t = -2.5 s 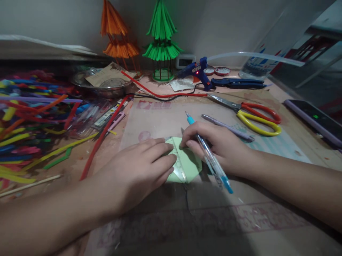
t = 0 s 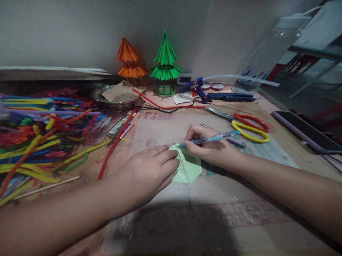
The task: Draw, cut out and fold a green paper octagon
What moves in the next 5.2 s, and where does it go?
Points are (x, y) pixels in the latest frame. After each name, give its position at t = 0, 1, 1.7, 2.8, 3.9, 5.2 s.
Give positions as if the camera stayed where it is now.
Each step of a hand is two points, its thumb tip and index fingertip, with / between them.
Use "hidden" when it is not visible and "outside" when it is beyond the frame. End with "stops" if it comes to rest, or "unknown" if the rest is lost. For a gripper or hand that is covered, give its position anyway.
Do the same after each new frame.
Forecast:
green paper octagon: (183, 163) (182, 163) (190, 147) (195, 149) (199, 158) (198, 159)
clear triangle ruler: (180, 169) (176, 166) (187, 153) (186, 155) (190, 163) (191, 164)
light blue pen: (208, 139) (207, 146) (209, 142) (224, 140) (240, 141) (229, 135)
left hand: (175, 169)/(176, 167) (178, 177)/(179, 145) (187, 161)/(185, 148) (183, 161)/(182, 152) (190, 168)/(193, 160) (191, 168)/(192, 160)
right hand: (184, 144)/(189, 145) (191, 141)/(191, 139) (199, 143)/(199, 137) (206, 135)/(208, 131) (208, 131)/(205, 137) (202, 140)/(207, 140)

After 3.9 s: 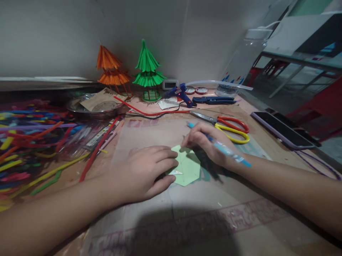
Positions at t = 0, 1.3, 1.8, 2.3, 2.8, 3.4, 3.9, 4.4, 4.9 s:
green paper octagon: (183, 165) (183, 165) (183, 165) (183, 165) (183, 165) (181, 171) (182, 171) (182, 172) (182, 165)
clear triangle ruler: (174, 171) (175, 172) (176, 172) (176, 172) (175, 172) (170, 169) (169, 163) (171, 161) (177, 166)
light blue pen: (219, 145) (210, 139) (209, 140) (210, 140) (198, 155) (195, 163) (193, 163) (196, 166) (196, 160)
left hand: (174, 177)/(178, 167) (175, 177)/(177, 167) (175, 176)/(177, 167) (175, 176)/(177, 167) (174, 177)/(178, 169) (170, 189)/(158, 169) (147, 166)/(164, 160) (147, 166)/(167, 157) (166, 164)/(174, 165)
right hand: (189, 137)/(188, 143) (186, 146)/(190, 146) (186, 146)/(191, 147) (185, 144)/(190, 145) (184, 150)/(178, 144) (180, 188)/(176, 149) (178, 179)/(178, 149) (187, 159)/(178, 156) (190, 150)/(184, 149)

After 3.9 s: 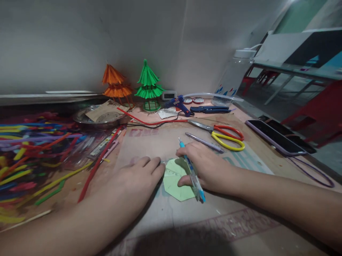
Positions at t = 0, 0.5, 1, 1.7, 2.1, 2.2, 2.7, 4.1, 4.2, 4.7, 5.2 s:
green paper octagon: (181, 178) (181, 179) (181, 172) (175, 166) (174, 164) (175, 164) (174, 169) (178, 173) stops
clear triangle ruler: (169, 171) (171, 169) (176, 174) (169, 175) (171, 170) (171, 170) (173, 179) (177, 179) (177, 179) (175, 178) (175, 176)
light blue pen: (192, 171) (194, 174) (194, 167) (195, 170) (192, 166) (192, 162) (192, 167) (192, 172) stops
left hand: (147, 175)/(163, 168) (148, 174)/(166, 165) (166, 172)/(173, 173) (165, 166)/(165, 161) (169, 171)/(166, 161) (169, 172)/(166, 161) (168, 177)/(166, 171) (164, 177)/(169, 181) (165, 176)/(171, 178) (166, 176)/(168, 176) (171, 177)/(169, 174)
right hand: (177, 187)/(177, 157) (186, 167)/(177, 164) (189, 158)/(183, 157) (185, 160)/(182, 158) (184, 158)/(180, 153) (186, 156)/(181, 151) (189, 158)/(181, 157) (189, 160)/(183, 161) stops

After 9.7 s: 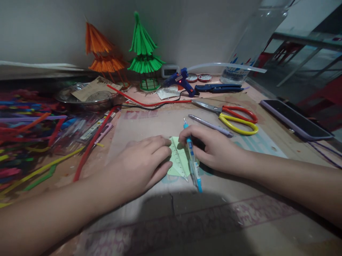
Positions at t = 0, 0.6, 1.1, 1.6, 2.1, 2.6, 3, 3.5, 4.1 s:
light blue pen: (193, 155) (192, 156) (192, 156) (233, 140) (212, 143) (210, 132) stops
right hand: (191, 145)/(181, 146) (191, 145)/(181, 146) (191, 146)/(180, 146) (200, 124)/(200, 126) (183, 143)/(179, 137) (181, 140)/(184, 139) stops

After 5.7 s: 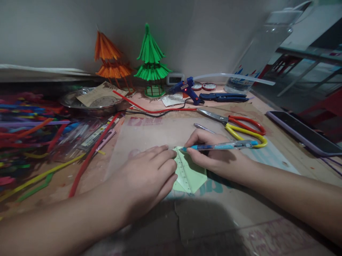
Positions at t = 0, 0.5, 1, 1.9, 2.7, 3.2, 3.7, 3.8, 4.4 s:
clear triangle ruler: (180, 176) (180, 176) (180, 176) (172, 190) (177, 181) (180, 179) (181, 178) stops
light blue pen: (219, 146) (217, 147) (222, 140) (202, 162) (229, 176) (243, 207) (238, 155) stops
left hand: (177, 172)/(172, 171) (177, 173)/(173, 172) (177, 173)/(172, 171) (171, 177)/(163, 174) (177, 184)/(166, 175) (176, 182)/(170, 175) (176, 179)/(172, 174) (177, 180)/(173, 173) (179, 179)/(173, 175)
right hand: (186, 151)/(190, 152) (186, 152)/(189, 152) (189, 146)/(190, 147) (184, 176)/(181, 152) (197, 163)/(199, 163) (201, 176)/(203, 179) (198, 144)/(186, 149) (196, 145)/(186, 148) (194, 148)/(185, 149)

